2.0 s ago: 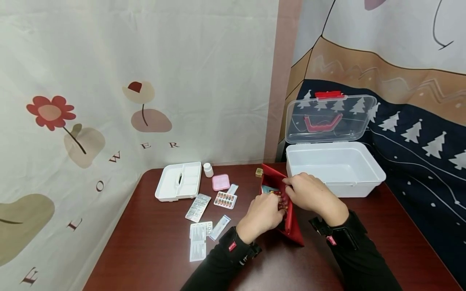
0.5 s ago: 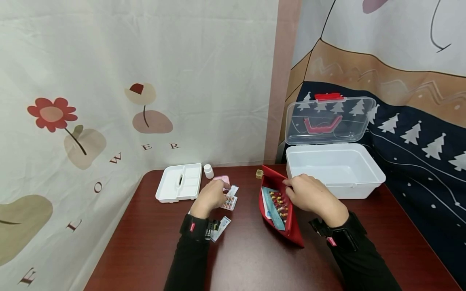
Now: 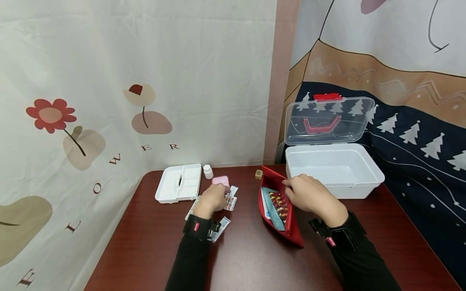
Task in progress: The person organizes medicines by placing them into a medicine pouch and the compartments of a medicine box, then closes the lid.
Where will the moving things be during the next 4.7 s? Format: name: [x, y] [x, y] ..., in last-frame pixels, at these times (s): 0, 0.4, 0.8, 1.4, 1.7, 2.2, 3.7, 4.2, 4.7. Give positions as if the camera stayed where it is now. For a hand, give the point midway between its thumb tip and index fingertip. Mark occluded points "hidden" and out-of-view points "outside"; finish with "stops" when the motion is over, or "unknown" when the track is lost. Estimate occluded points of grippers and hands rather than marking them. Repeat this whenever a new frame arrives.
blister pack of orange capsules: [229, 203] [229, 202] [227, 204] [228, 203] [230, 200] [240, 184] [267, 194] [271, 195] [274, 196]
left hand: [227, 199] [226, 201] [225, 201] [225, 202] [226, 197] [233, 183] [265, 189] stops

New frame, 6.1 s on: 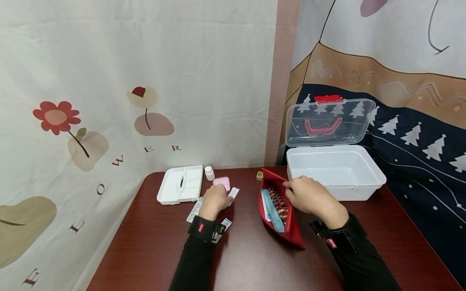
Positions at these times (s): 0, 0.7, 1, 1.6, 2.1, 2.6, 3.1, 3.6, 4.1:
small wrapped adhesive bandage: [232, 195] [232, 196] [232, 195] [238, 188] [251, 188] [267, 197] [277, 204] stops
left hand: [229, 201] [227, 202] [227, 202] [237, 193] [249, 191] [266, 199] [276, 205] [273, 202] [252, 198]

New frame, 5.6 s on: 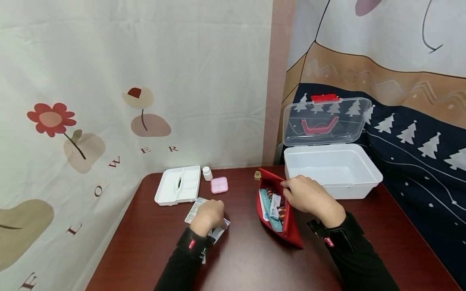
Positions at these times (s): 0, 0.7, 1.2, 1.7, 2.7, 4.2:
long wrapped adhesive bandage: [219, 230] [219, 228] [221, 225] [228, 208] [260, 195] [276, 205]
left hand: [222, 225] [223, 225] [226, 217] [231, 200] [258, 186] [273, 195]

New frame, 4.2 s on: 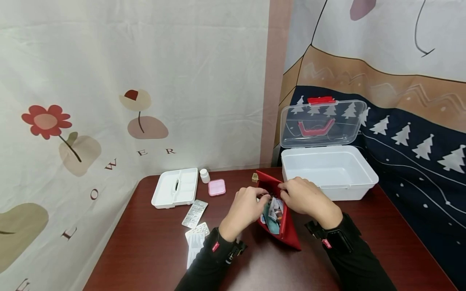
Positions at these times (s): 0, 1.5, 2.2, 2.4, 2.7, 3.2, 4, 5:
flat white sachet: [194, 247] [196, 249] [208, 232] [213, 227] [221, 215] [253, 202] [273, 214] [277, 210]
left hand: [271, 196] [198, 238] [207, 221] [211, 215] [219, 203] [250, 190] [276, 199] [243, 191]

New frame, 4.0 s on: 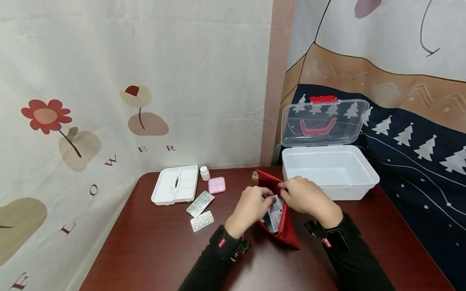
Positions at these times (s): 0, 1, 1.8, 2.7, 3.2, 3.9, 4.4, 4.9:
blister pack of red and yellow capsules: [200, 204] [200, 204] [206, 198] [207, 192] [224, 192] [256, 195] [269, 201] [271, 201]
left hand: [276, 197] [243, 189] [208, 201] [206, 195] [222, 186] [251, 189] [265, 194] [266, 191]

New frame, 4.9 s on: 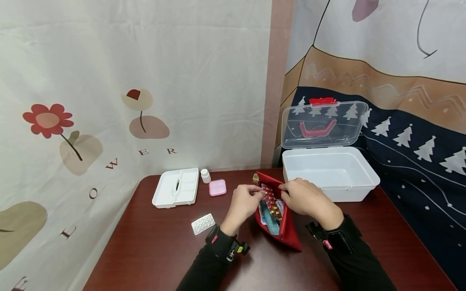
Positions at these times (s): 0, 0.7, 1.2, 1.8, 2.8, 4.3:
blister pack of small white tablets: [203, 224] [203, 224] [203, 224] [207, 221] [209, 219] [275, 211]
left hand: [266, 193] [264, 194] [237, 193] [210, 213] [214, 215] [271, 202]

